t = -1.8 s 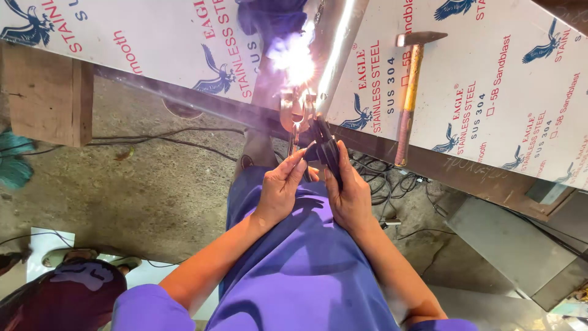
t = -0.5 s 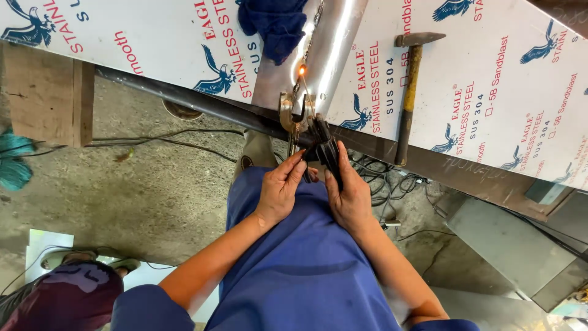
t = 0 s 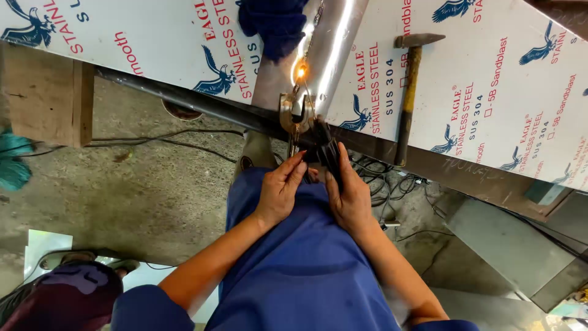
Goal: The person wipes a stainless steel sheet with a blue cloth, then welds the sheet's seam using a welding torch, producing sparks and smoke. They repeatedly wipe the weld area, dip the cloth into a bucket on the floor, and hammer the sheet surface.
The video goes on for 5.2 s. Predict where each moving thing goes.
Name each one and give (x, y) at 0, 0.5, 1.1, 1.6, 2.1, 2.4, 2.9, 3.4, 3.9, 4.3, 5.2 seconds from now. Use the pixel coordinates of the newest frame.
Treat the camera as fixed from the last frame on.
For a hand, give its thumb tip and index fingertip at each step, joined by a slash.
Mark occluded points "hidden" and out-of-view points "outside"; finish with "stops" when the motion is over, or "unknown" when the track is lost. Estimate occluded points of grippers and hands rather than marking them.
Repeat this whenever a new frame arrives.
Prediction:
blue cloth: (274, 25) (274, 25) (274, 25) (286, 17) (302, 50) (304, 51) (287, 46) (277, 50) (270, 51) (263, 52) (263, 52)
black welding electrode holder: (325, 151) (325, 149) (326, 150) (354, 151) (352, 155) (352, 154) (383, 138) (395, 111) (368, 99) (335, 97) (325, 98)
left hand: (304, 166)/(309, 150) (304, 166)/(310, 149) (305, 166)/(310, 150) (288, 41)/(285, 9) (300, 71)/(300, 67) (301, 71)/(302, 65) (293, 69)/(303, 32) (295, 72)/(287, 28) (290, 73)/(277, 36) (314, 121)/(311, 110) (311, 117)/(309, 106)
right hand: (329, 174)/(343, 144) (328, 173)/(342, 142) (329, 173)/(343, 143) (349, 172)/(372, 145) (345, 175)/(370, 149) (346, 175)/(370, 148) (382, 160)/(403, 128) (395, 135)/(413, 97) (373, 126)/(386, 86) (348, 124)/(352, 82) (337, 118)/(342, 74)

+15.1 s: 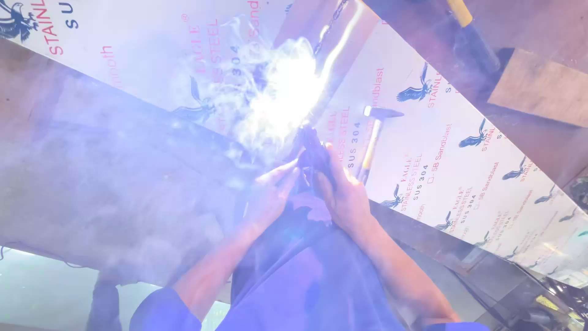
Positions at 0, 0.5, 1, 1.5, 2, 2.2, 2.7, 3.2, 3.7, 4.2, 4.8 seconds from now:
blue cloth: (267, 106) (267, 106) (267, 106) (267, 106) (267, 106) (267, 106) (267, 106) (292, 98) (297, 108) (273, 111) (284, 99)
black welding electrode holder: (315, 157) (314, 157) (313, 157) (314, 158) (314, 158) (314, 158) (313, 158) (349, 163) (375, 187) (406, 211) (360, 228)
left hand: (296, 173)/(295, 162) (297, 173)/(296, 165) (296, 173)/(296, 163) (297, 172)/(295, 164) (296, 173)/(295, 165) (297, 174)/(295, 166) (296, 173)/(295, 164) (287, 116)/(290, 90) (288, 105)/(290, 77) (251, 131)/(250, 103) (281, 116)/(300, 92)
right hand: (319, 177)/(331, 142) (320, 178)/(331, 143) (317, 178)/(331, 144) (319, 177)/(331, 144) (320, 178)/(332, 144) (319, 178)/(331, 145) (319, 178)/(331, 145) (348, 181)/(367, 154) (369, 204)/(390, 181) (390, 224)/(419, 220) (338, 230)/(352, 235)

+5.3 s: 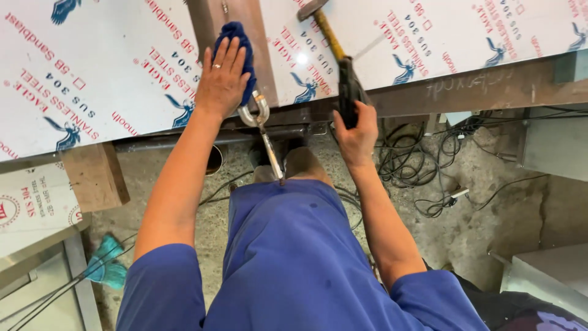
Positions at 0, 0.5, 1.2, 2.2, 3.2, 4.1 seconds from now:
blue cloth: (234, 63) (224, 59) (233, 57) (257, 48) (269, 40) (271, 51)
black welding electrode holder: (349, 92) (326, 22) (328, 16) (341, 15) (365, 19) (363, 26)
left hand: (248, 76)/(242, 48) (238, 76)/(232, 47) (255, 79)/(237, 45) (272, 73)/(266, 41) (288, 62)/(278, 28) (280, 62)/(276, 40)
right hand: (336, 112)/(355, 102) (315, 49)/(334, 36) (321, 38)/(336, 37) (338, 38)/(344, 33) (353, 34)/(371, 29) (353, 35)/(370, 29)

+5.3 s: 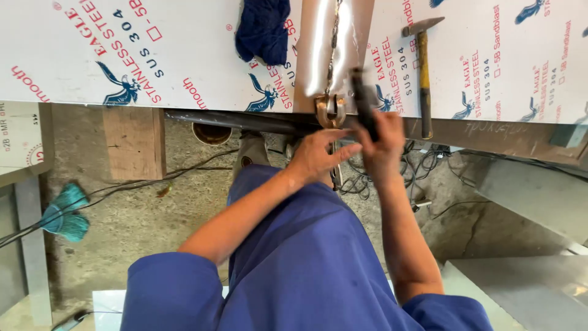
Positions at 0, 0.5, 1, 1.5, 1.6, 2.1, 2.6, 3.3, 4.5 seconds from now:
black welding electrode holder: (365, 104) (290, 135) (298, 135) (301, 134) (301, 133) (303, 132) (304, 135) (306, 130) (307, 136)
yellow-handled hammer: (424, 72) (420, 49) (392, 61) (361, 67) (361, 66) (356, 68) (359, 64) (357, 86) (357, 91)
left hand: (351, 143)/(341, 136) (303, 132)/(311, 134) (317, 133)/(324, 136) (321, 132)/(329, 136) (321, 132)/(329, 135) (323, 131)/(330, 135) (323, 132)/(330, 136) (323, 127)/(332, 131) (325, 132)/(333, 136)
right hand: (359, 126)/(369, 111) (411, 66)/(433, 59) (397, 81)/(398, 89) (366, 86)/(371, 96) (365, 86)/(371, 96) (365, 88)/(370, 98) (363, 84)/(368, 95) (364, 106)/(369, 114) (364, 108)/(367, 115)

